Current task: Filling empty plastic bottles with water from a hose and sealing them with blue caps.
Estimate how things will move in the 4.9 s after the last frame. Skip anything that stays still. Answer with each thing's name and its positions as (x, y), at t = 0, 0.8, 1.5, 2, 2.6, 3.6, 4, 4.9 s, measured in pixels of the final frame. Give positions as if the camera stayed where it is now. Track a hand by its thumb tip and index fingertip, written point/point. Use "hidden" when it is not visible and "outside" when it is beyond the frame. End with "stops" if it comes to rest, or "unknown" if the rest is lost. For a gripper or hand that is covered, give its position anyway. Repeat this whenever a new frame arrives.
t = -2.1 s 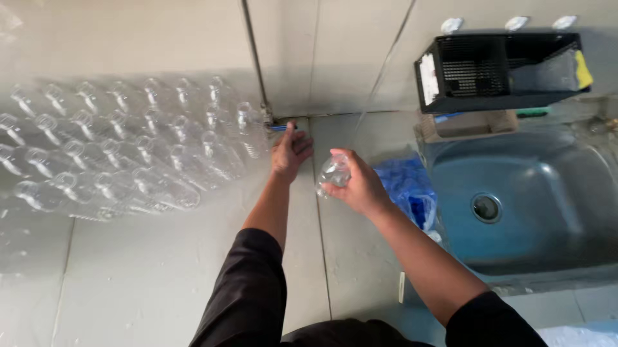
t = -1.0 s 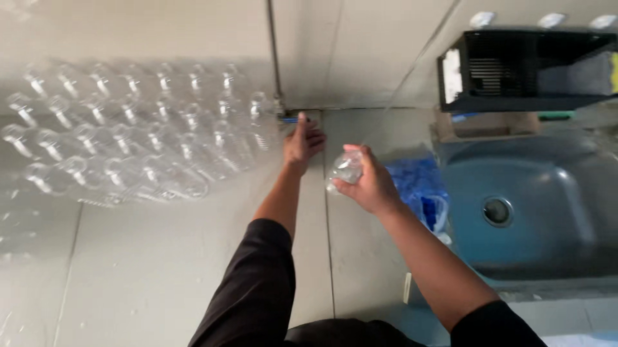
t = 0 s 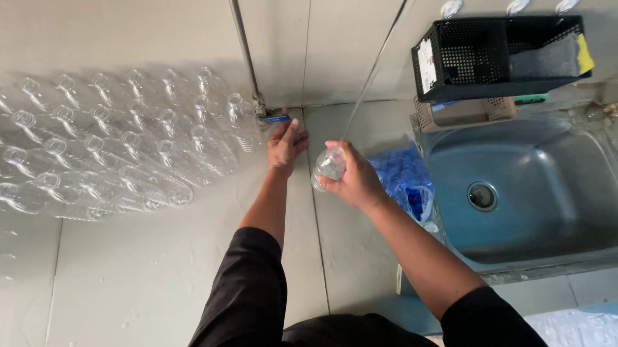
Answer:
left hand: (297, 117)/(295, 117) (282, 109)/(289, 117) (284, 112)/(296, 119) (279, 110)/(296, 119) (278, 108)/(292, 116) (283, 110)/(291, 117) stops

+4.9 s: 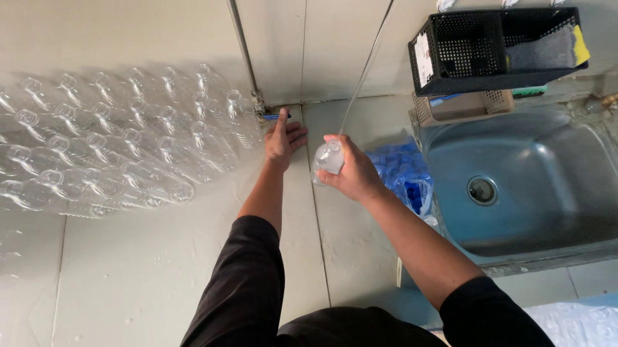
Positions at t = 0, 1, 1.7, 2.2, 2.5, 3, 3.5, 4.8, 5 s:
left hand: (283, 107)/(291, 113) (284, 107)/(291, 117) (284, 107)/(292, 118) (288, 111)/(293, 120) (291, 114)/(296, 124) (287, 111)/(292, 120) (285, 110)/(291, 118) (325, 179)/(301, 150) (327, 178)/(302, 156)
right hand: (320, 175)/(327, 140) (319, 174)/(328, 138) (320, 175)/(327, 139) (319, 175)/(328, 140) (320, 175)/(328, 138) (321, 175)/(329, 140) (321, 175)/(328, 139) (423, 202)/(421, 194) (421, 203)/(421, 201)

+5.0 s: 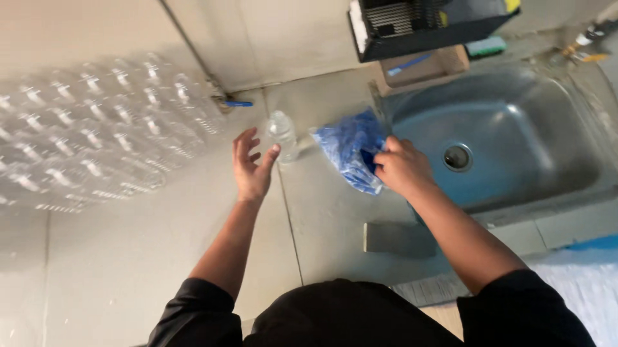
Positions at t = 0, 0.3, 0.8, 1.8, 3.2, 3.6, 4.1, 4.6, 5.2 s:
clear plastic bottle: (282, 136) (282, 136) (282, 136) (286, 132) (262, 165) (282, 179) (275, 180) (269, 154) (267, 154)
blue bottle cap: hidden (363, 156) (318, 183) (271, 116) hidden (296, 143) hidden hidden hidden
left hand: (280, 148)/(255, 131) (323, 198)/(311, 180) (315, 184)/(320, 186) (304, 141)/(284, 115) (230, 145)/(271, 141) (255, 167)/(289, 189) (259, 160)/(297, 191) (245, 155)/(243, 159) (244, 153)/(254, 163)
right hand: (379, 167)/(379, 165) (372, 157)/(370, 157) (319, 190)/(316, 176) (275, 130)/(293, 110) (249, 122)/(279, 122) (234, 125)/(260, 118) (247, 146)/(281, 127) (272, 116)/(302, 128) (264, 105)/(291, 113)

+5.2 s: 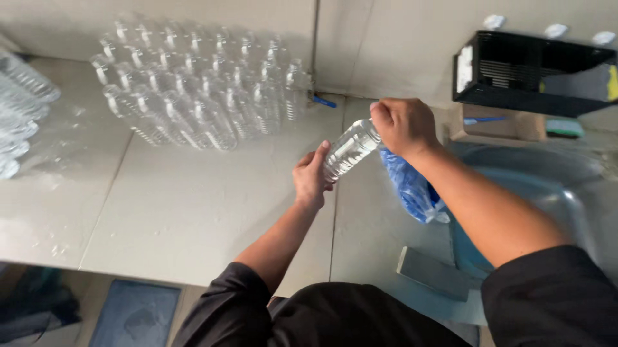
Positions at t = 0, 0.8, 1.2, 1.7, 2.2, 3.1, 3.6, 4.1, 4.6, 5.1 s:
clear plastic bottle: (350, 149) (173, 192) (42, 74) (21, 62) (21, 62) hidden hidden hidden hidden hidden
clear plastic bottle: (267, 110) (267, 110) (267, 110) (267, 110) (280, 107) (367, 137) stops
blue bottle cap: hidden (151, 153) (20, 55) outside outside hidden hidden hidden hidden hidden
left hand: (329, 142)/(329, 155) (181, 182)/(152, 157) (58, 73)/(17, 58) (51, 47)/(27, 55) (247, 197)/(239, 192) (336, 98)/(342, 108) (331, 89)/(341, 94) stops
right hand: (371, 106)/(388, 121) (294, 169)/(300, 175) (316, 196)/(321, 208) (305, 182)/(313, 175) (271, 109)/(286, 95) (361, 134)/(371, 116) (358, 132)/(370, 112) (358, 131)/(369, 112) (360, 133)/(369, 115) (353, 138)/(372, 114)

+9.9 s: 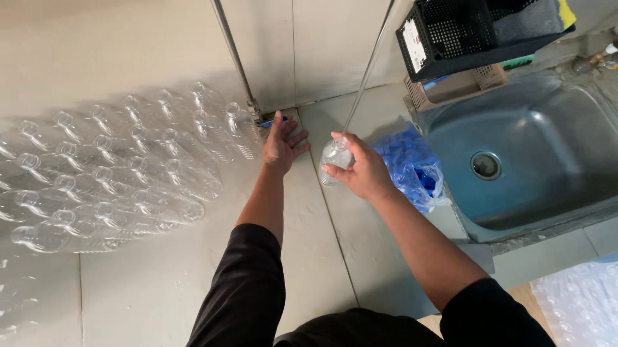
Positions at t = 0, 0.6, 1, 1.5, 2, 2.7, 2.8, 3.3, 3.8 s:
left hand: (277, 113)/(290, 116) (277, 114)/(291, 117) (277, 113)/(291, 117) (283, 115)/(291, 116) (288, 119)/(291, 119) (285, 117)/(290, 118) (283, 117)/(288, 116) (284, 117)/(286, 115) (289, 125)/(293, 131)
right hand: (326, 168)/(334, 135) (325, 168)/(334, 136) (325, 168)/(334, 135) (324, 169)/(334, 136) (324, 169)/(334, 135) (323, 167)/(331, 135) (322, 167)/(332, 135) (324, 167)/(333, 135) (324, 174)/(347, 128)

